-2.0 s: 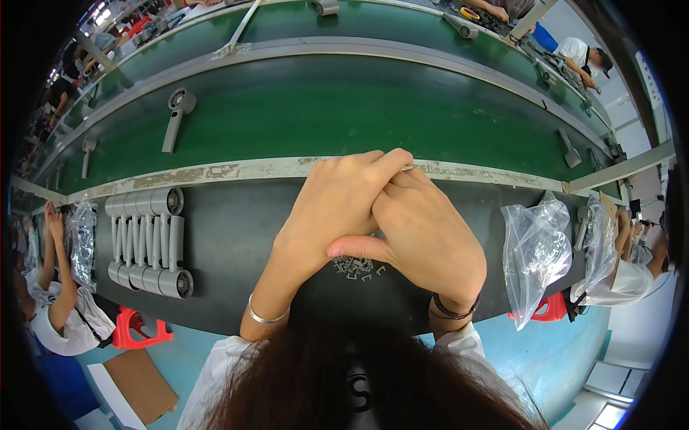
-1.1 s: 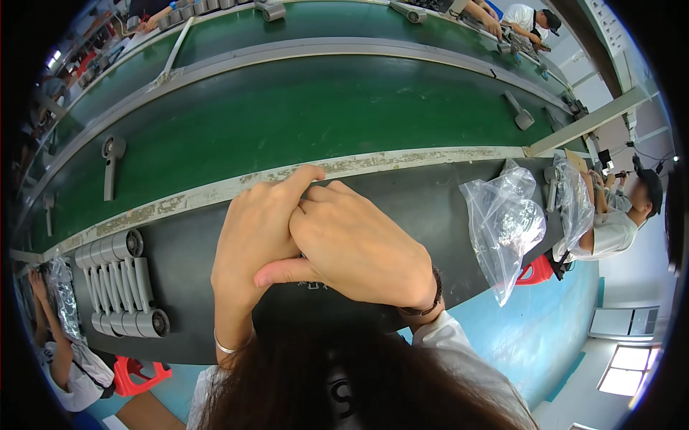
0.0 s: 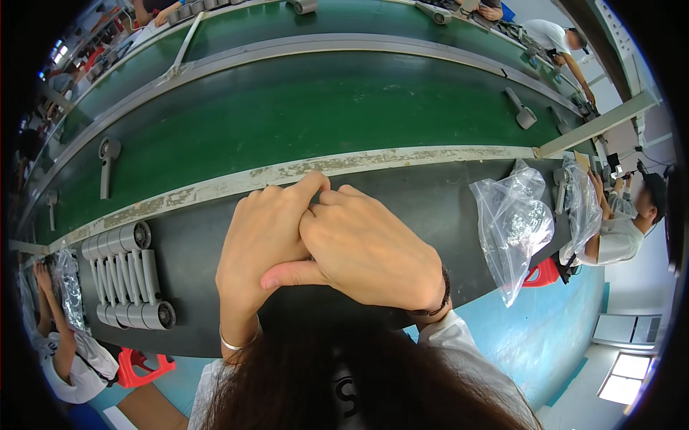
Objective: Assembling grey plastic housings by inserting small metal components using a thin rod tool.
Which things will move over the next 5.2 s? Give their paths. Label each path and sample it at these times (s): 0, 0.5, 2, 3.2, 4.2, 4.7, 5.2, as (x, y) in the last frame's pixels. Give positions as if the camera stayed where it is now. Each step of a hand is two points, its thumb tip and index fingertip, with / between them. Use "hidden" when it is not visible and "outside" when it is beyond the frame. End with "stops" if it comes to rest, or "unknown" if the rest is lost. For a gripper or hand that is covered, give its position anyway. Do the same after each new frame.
left hand: (321, 228)/(314, 201) (315, 224)/(310, 200) (308, 220)/(323, 191) (299, 202)/(312, 166) (294, 197)/(302, 164) (289, 192)/(288, 173) (319, 188)/(296, 177)
right hand: (274, 290)/(340, 249) (274, 290)/(336, 247) (332, 246)/(328, 242) (306, 219)/(306, 213) (309, 215)/(304, 214) (309, 211)/(303, 206) (369, 156)/(367, 136)

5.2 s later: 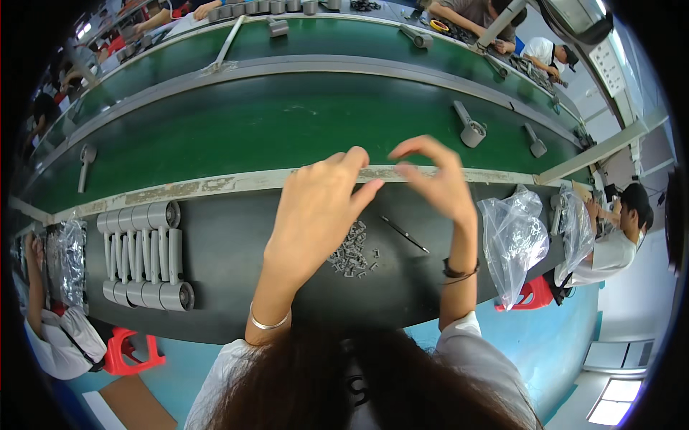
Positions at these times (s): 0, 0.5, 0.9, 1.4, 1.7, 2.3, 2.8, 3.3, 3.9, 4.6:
grey handheld fan housing: (469, 126) (467, 124) (436, 120) (366, 229) (356, 226) (350, 222) (345, 243) (369, 243) (357, 247) (374, 261)
small grey button clip: hidden hidden hidden hidden (363, 228) (371, 219) (364, 258) (362, 266) stops
left hand: (376, 182)/(356, 172) (409, 197)/(375, 202) (432, 219)/(411, 206) (365, 250)/(354, 246) (358, 242)/(344, 241) (360, 246)/(347, 238) (370, 265)/(352, 247) (367, 271)/(346, 248) (369, 277)/(353, 259) (350, 270)/(362, 257)
right hand: (407, 166)/(408, 150) (455, 126)/(483, 131) (442, 137)/(453, 120) (394, 206)/(388, 183) (367, 229)/(366, 224) (374, 226)/(376, 220) (372, 263)/(377, 254) (368, 266)/(365, 257) (380, 272)/(378, 263) (375, 271)/(378, 265)

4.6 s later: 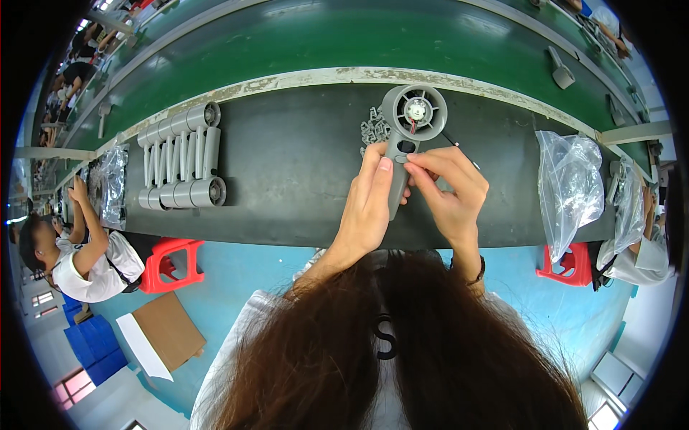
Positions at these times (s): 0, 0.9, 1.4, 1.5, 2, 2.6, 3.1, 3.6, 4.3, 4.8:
grey handheld fan housing: (407, 140) (414, 144) (400, 147) (399, 148) (410, 107) (367, 6) (220, 59) stops
grey handheld fan housing: (561, 70) (561, 70) (561, 70) (561, 70) (561, 70) (561, 70) (529, 33) (396, 157) (354, 141) (361, 123)
left hand: (383, 157)/(400, 150) (403, 166)/(396, 151) (385, 158)/(398, 143) (386, 157)/(400, 144) (398, 127)/(393, 131) (368, 31)/(348, 21) (357, 54)/(348, 42) (406, 175)/(409, 159) (391, 163)/(377, 144) (398, 141)/(382, 125)
right hand: (413, 166)/(415, 155) (412, 166)/(409, 134) (419, 162)/(416, 133) (420, 163)/(417, 133) (456, 161)/(437, 138) (510, 70)/(525, 68) (504, 39)/(524, 44) (431, 104)/(408, 94) (409, 129)/(405, 125) (407, 132)/(403, 126)

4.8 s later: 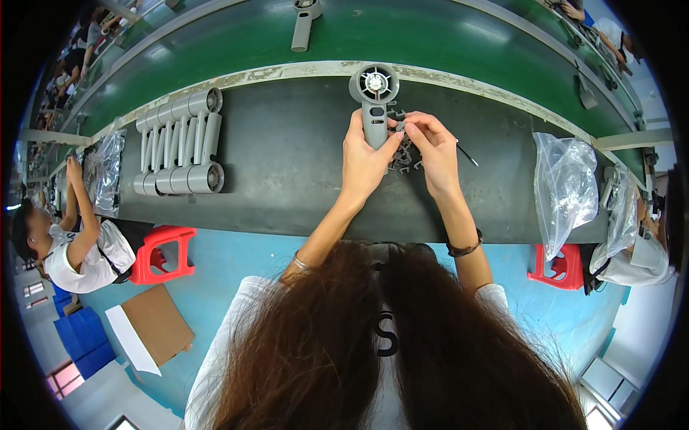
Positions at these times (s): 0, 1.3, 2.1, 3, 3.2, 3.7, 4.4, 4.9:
grey handheld fan housing: (375, 106) (406, 125) (418, 131) (409, 131) (406, 136) (412, 138) (414, 141) (419, 145)
small grey button clip: (399, 127) (397, 137) hidden hidden (399, 155) (403, 157) (407, 161) hidden
left hand: (400, 134)/(385, 118) (379, 132)/(402, 125) (399, 144)/(404, 133) (391, 152)/(394, 135) (385, 151)/(395, 139) (382, 147)/(407, 149) (398, 154)/(405, 147) (402, 161)/(403, 144)
right hand: (409, 127)/(406, 121) (406, 147)/(409, 138) (414, 150)/(420, 125) (411, 158)/(424, 133) (413, 163)/(416, 149) (410, 165)/(413, 155) (414, 169)/(417, 160) (412, 165)/(411, 137)

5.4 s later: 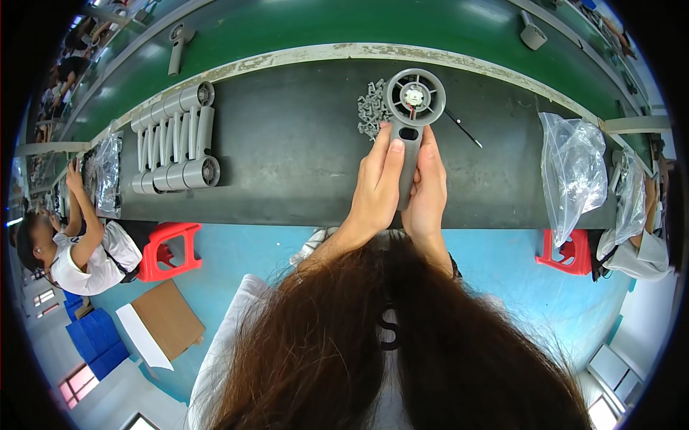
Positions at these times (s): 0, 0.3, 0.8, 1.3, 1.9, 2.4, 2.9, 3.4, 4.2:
grey handheld fan housing: (409, 128) (411, 126) (429, 141) (476, 138) (497, 145) (498, 150) (509, 143) (560, 139) (578, 142)
grey handheld fan housing: (531, 32) (531, 32) (531, 32) (531, 32) (531, 32) (531, 32) (531, 32) (531, 32) outside
left hand: (393, 141)/(400, 122) (396, 142)/(402, 120) (403, 147)/(388, 118) (355, 129)/(358, 104) (325, 119)/(336, 101) (325, 125)/(336, 107) (326, 125)/(337, 108) (406, 40)/(382, 10) outside
right hand: (427, 144)/(421, 118) (436, 143)/(416, 121) (408, 146)/(391, 142) (459, 139)/(434, 131) (440, 146)/(424, 138) (433, 152)/(414, 141) (441, 152)/(414, 138) (466, 155)/(441, 139) (483, 155)/(492, 142)

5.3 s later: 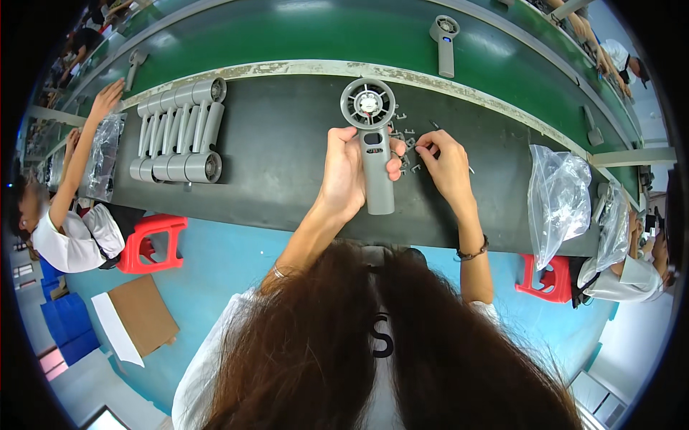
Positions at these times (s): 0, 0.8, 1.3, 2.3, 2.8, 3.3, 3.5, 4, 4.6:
grey handheld fan housing: (372, 135) (371, 138) (374, 139) (400, 149) (411, 148) (414, 148) (416, 150) (417, 155) (416, 157)
small grey button clip: (416, 146) (417, 143) (410, 165) (418, 163) (403, 167) (405, 167) hidden hidden hidden
left hand: (349, 122)/(392, 130) (397, 159)/(384, 139) (407, 169)/(386, 136) (378, 155)/(409, 152) (382, 152)/(409, 150) (398, 163)/(410, 147) (403, 166)/(413, 148) (408, 178)/(400, 153) (404, 172)/(401, 147)
right hand: (422, 150)/(424, 143) (422, 151)/(427, 143) (417, 177)/(423, 158) (422, 168)/(430, 159) (413, 173)/(420, 165) (412, 176)/(417, 165) (411, 173)/(433, 139) (417, 175)/(416, 147) (439, 176)/(432, 149)

